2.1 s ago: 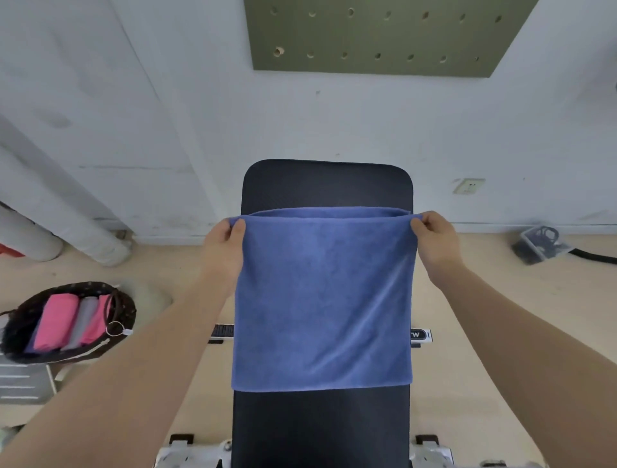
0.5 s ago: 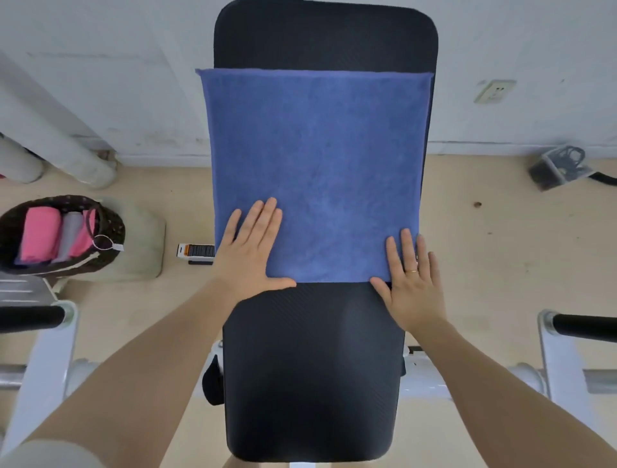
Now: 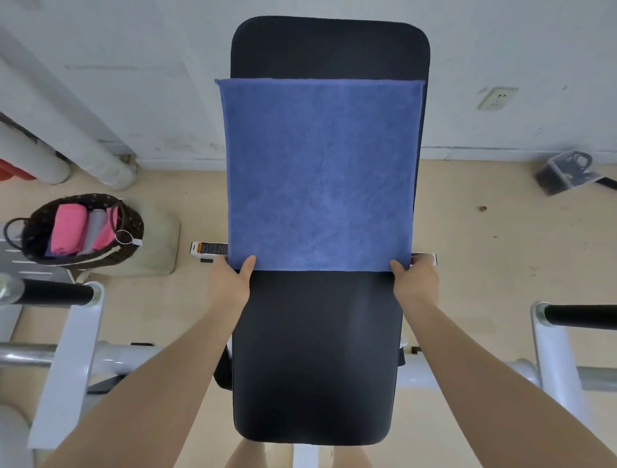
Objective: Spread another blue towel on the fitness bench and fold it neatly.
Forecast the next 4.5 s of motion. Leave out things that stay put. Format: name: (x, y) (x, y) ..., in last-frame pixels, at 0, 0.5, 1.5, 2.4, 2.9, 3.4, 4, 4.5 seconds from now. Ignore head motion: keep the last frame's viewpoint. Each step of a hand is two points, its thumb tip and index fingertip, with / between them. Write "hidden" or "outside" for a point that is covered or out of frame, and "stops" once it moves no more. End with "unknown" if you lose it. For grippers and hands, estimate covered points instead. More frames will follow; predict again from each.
blue towel: (320, 176) (320, 179) (365, 213) (418, 224) (336, 58) (413, 185) (332, 302) (320, 295)
left hand: (249, 254)/(241, 266) (233, 257)/(234, 272) outside unknown
right hand: (398, 260)/(407, 262) (402, 263)/(404, 268) outside unknown

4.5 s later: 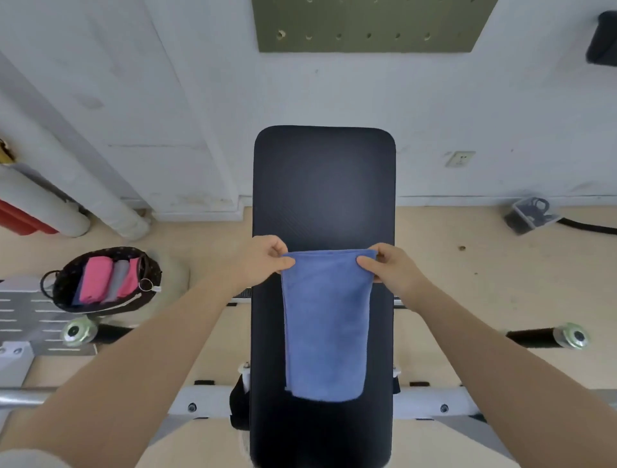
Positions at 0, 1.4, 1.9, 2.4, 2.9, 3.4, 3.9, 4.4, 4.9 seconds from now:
blue towel: (327, 324) (325, 260) (325, 260) (325, 255) (324, 260) (324, 257) (324, 258) (327, 255) (330, 254)
left hand: (293, 259)/(287, 260) (321, 266)/(321, 213) (316, 318)/(310, 305) (307, 317)/(314, 298) (301, 249)/(305, 256) (304, 248)/(299, 245) (299, 232)/(306, 232) (300, 231)/(297, 236) (318, 244)/(315, 237)
right hand: (359, 258)/(363, 263) (347, 340)/(355, 297) (365, 326)/(360, 320) (355, 283)/(357, 282) (354, 236)/(354, 238) (349, 235)/(340, 219) (341, 239)/(332, 226) (346, 227)/(348, 228) (349, 220)/(359, 216)

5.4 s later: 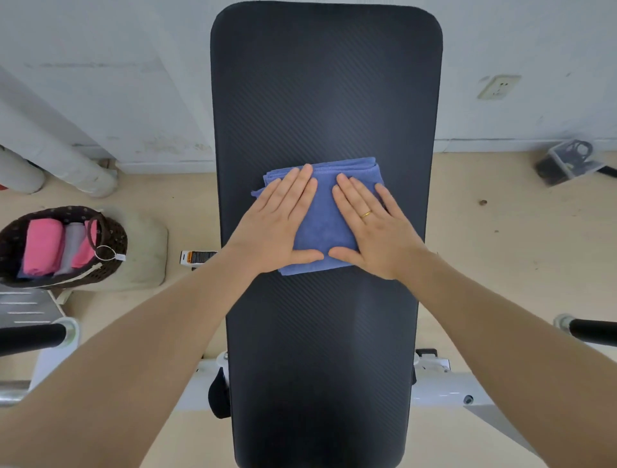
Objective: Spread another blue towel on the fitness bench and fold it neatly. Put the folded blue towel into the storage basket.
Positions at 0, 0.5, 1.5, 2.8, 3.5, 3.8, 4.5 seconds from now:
blue towel: (325, 216) (324, 205) (323, 218) (320, 210) (265, 294) outside outside
left hand: (324, 246)/(305, 179) (317, 254)/(327, 213) (285, 228)/(278, 227) (304, 222)/(310, 191) (240, 326)/(229, 283) outside unknown
right hand: (329, 243)/(341, 193) (358, 235)/(342, 216) (366, 198)/(373, 193) (329, 206)/(321, 163) (307, 329)/(290, 275) outside unknown

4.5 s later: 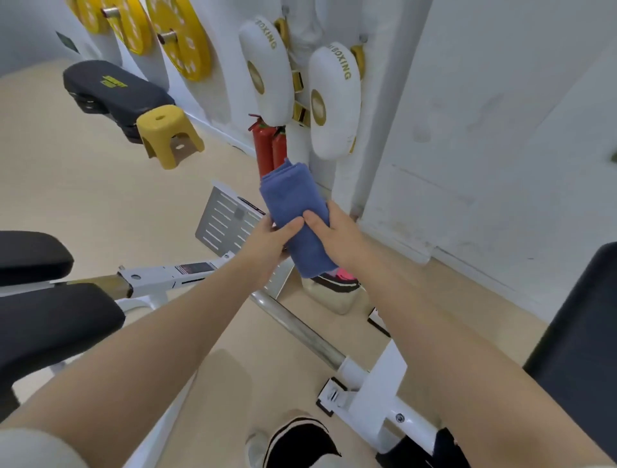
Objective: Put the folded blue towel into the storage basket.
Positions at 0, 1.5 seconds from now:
blue towel: (298, 216) (346, 263)
left hand: (303, 217)/(299, 204) (329, 264)/(337, 245)
right hand: (303, 208)/(308, 213) (349, 263)/(360, 262)

